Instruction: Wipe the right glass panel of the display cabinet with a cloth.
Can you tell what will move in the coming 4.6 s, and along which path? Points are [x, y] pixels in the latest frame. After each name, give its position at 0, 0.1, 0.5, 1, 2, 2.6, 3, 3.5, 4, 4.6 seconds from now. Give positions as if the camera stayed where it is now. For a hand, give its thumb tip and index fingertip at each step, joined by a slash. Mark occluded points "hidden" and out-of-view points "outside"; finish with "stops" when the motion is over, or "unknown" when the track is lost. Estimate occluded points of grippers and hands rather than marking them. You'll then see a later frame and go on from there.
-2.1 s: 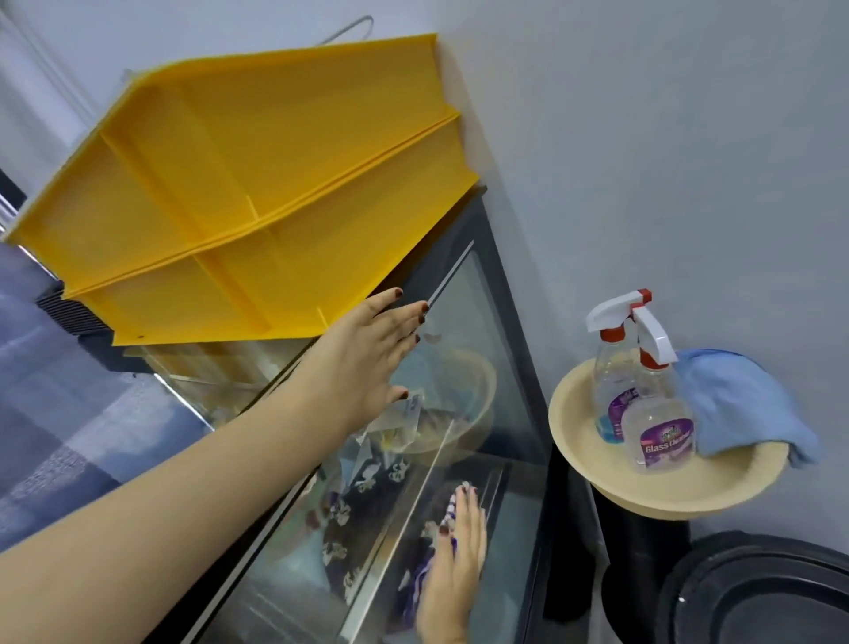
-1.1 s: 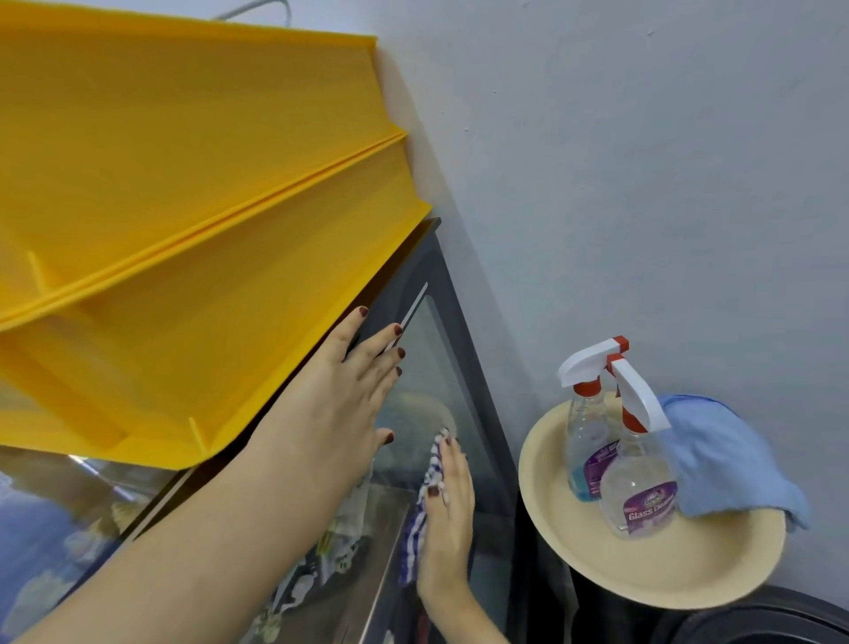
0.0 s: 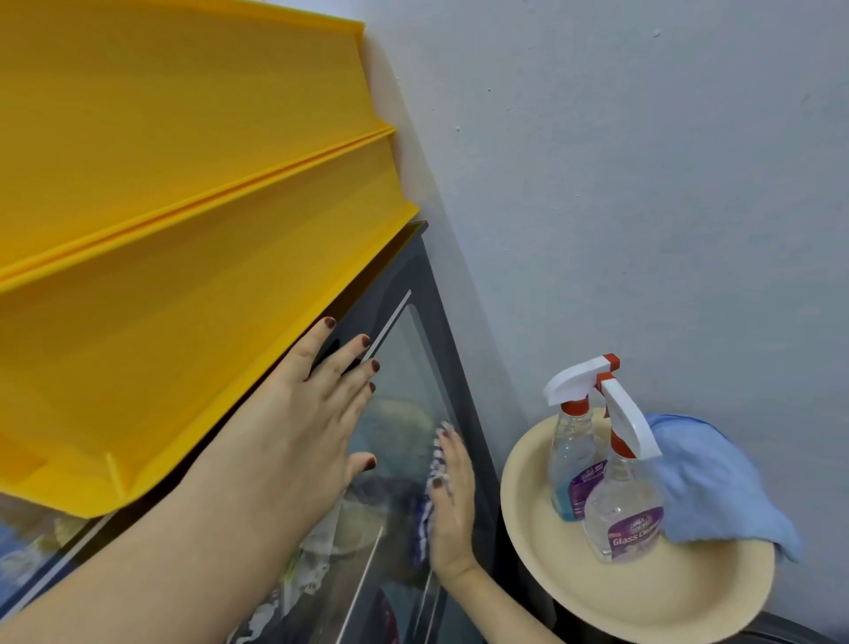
purple and white checkered cloth: [431, 494] [453, 480] [418, 454] [412, 551] outside outside outside outside outside outside
left hand: [375, 456]/[400, 364] [373, 455]/[398, 364] [373, 453]/[398, 363] [370, 455]/[398, 366] outside outside outside outside outside outside
right hand: [443, 459]/[441, 426] [465, 451]/[461, 432] [422, 426]/[428, 389] [417, 519]/[426, 477] outside outside outside outside outside outside

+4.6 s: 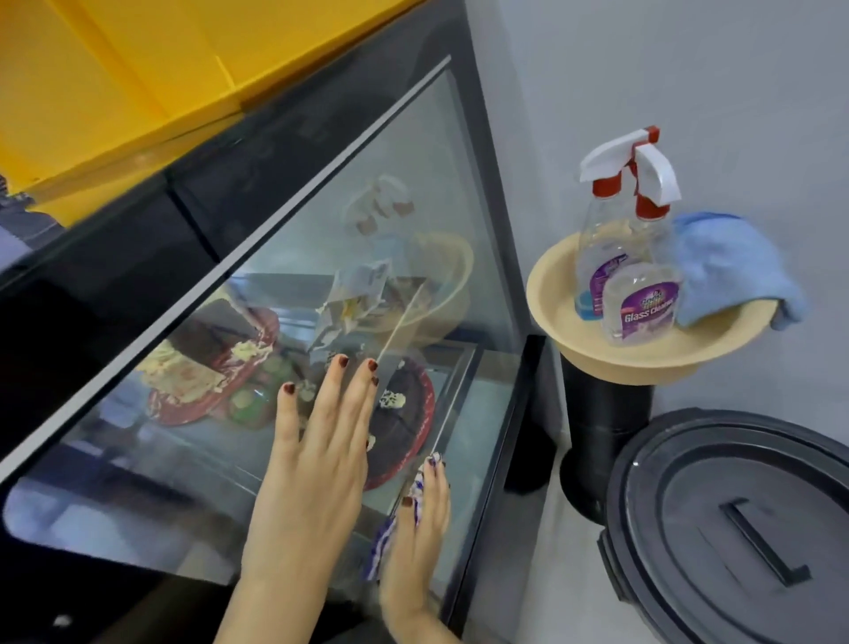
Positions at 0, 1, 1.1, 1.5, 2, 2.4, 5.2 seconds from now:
purple and white checkered cloth: [403, 514] [464, 574] [467, 574] [476, 572] [483, 549] [483, 571] [534, 372]
left hand: [364, 457]/[367, 379] [397, 554]/[403, 496] unknown
right hand: [407, 493]/[428, 458] [467, 541]/[473, 509] unknown

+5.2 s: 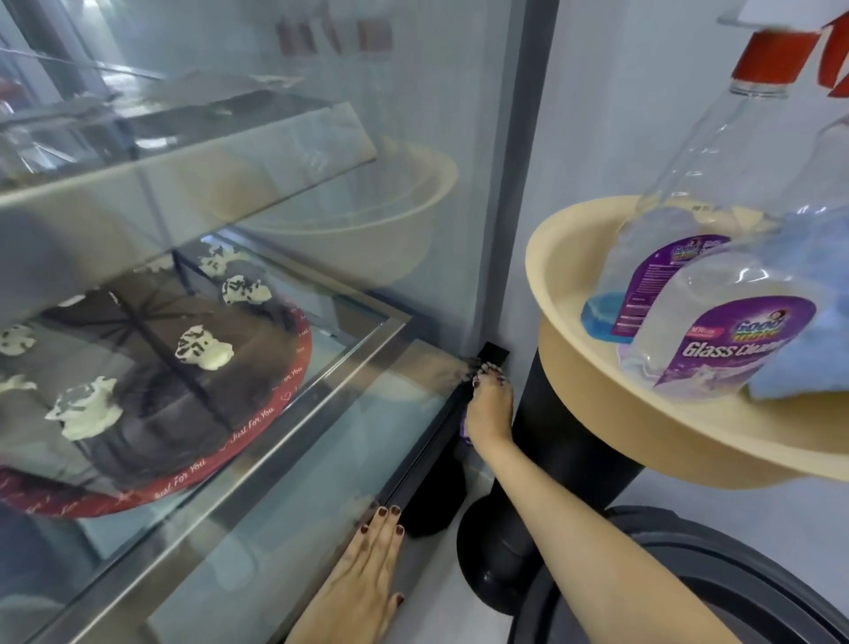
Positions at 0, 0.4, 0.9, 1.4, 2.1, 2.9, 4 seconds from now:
purple and white checkered cloth: [479, 392] [456, 379] [446, 390] [476, 306] [446, 414] [470, 407] outside
left hand: [388, 620]/[380, 521] [400, 588]/[393, 532] [399, 586]/[389, 530] [400, 587]/[392, 535] [395, 584]/[381, 531] [403, 575]/[384, 544] outside
right hand: [482, 389]/[479, 377] [468, 360]/[476, 337] [467, 366]/[477, 352] [474, 311]/[490, 287] [437, 432]/[450, 392] [468, 437]/[468, 395] outside

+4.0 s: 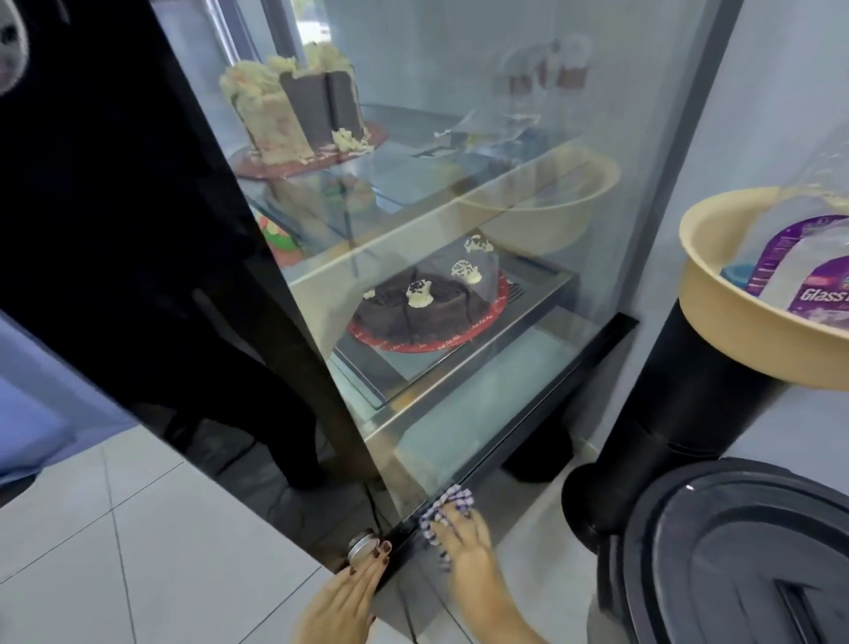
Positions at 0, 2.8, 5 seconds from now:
purple and white checkered cloth: [447, 515] [486, 462] [655, 156]
left hand: [364, 595]/[382, 543] [389, 405]/[409, 335] outside
right hand: [437, 643]/[425, 565] [502, 452]/[509, 429] [666, 166]/[678, 147]

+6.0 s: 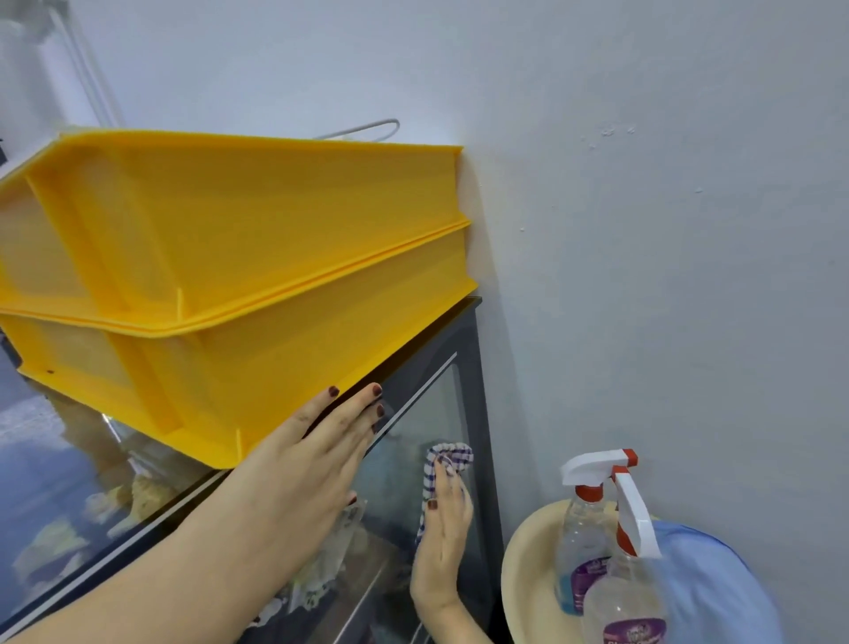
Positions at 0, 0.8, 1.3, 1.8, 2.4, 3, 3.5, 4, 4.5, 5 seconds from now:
purple and white checkered cloth: [440, 471] [475, 333] [400, 445] outside outside outside outside [450, 552] [464, 501] [406, 560]
left hand: [361, 483]/[374, 406] [367, 450]/[368, 379] outside/[250, 491] [194, 581]/[249, 472] [184, 594]/[245, 480] [193, 591]/[249, 475] [249, 555]/[289, 441] [366, 479]/[388, 398] [373, 477]/[385, 403] [370, 471]/[392, 395]
right hand: [433, 486]/[440, 457] [476, 334]/[478, 315] [382, 461]/[390, 418] outside/[210, 639] outside outside outside/[288, 610] [443, 551]/[455, 527] [458, 500]/[461, 478] [418, 593]/[396, 537]

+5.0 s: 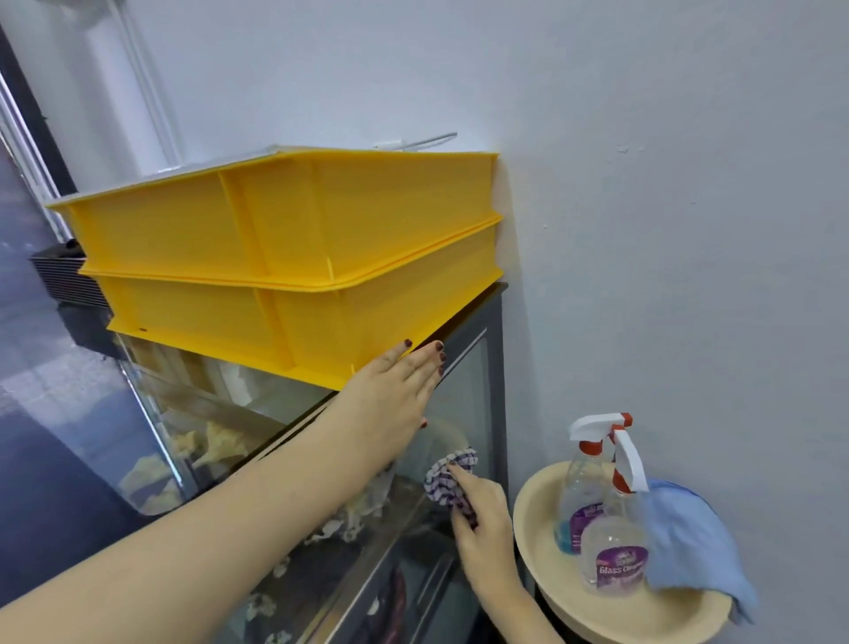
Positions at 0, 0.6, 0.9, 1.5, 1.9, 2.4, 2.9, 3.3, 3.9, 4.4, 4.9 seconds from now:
purple and white checkered cloth: [451, 483] [636, 569] [690, 601] [646, 575] [675, 609] outside outside outside outside outside outside
left hand: [436, 407]/[452, 351] [432, 430]/[443, 368] [431, 430]/[442, 372] [450, 443]/[465, 369] [618, 574]/[620, 477] outside outside/[722, 569] outside/[742, 628] outside/[689, 617] outside/[672, 588] outside/[613, 579]
right hand: [458, 511]/[447, 463] [611, 529]/[630, 518] [650, 503]/[633, 503] [636, 504]/[614, 481] [637, 513]/[656, 472] [707, 569]/[690, 517] outside outside outside outside/[724, 610] outside/[689, 588]

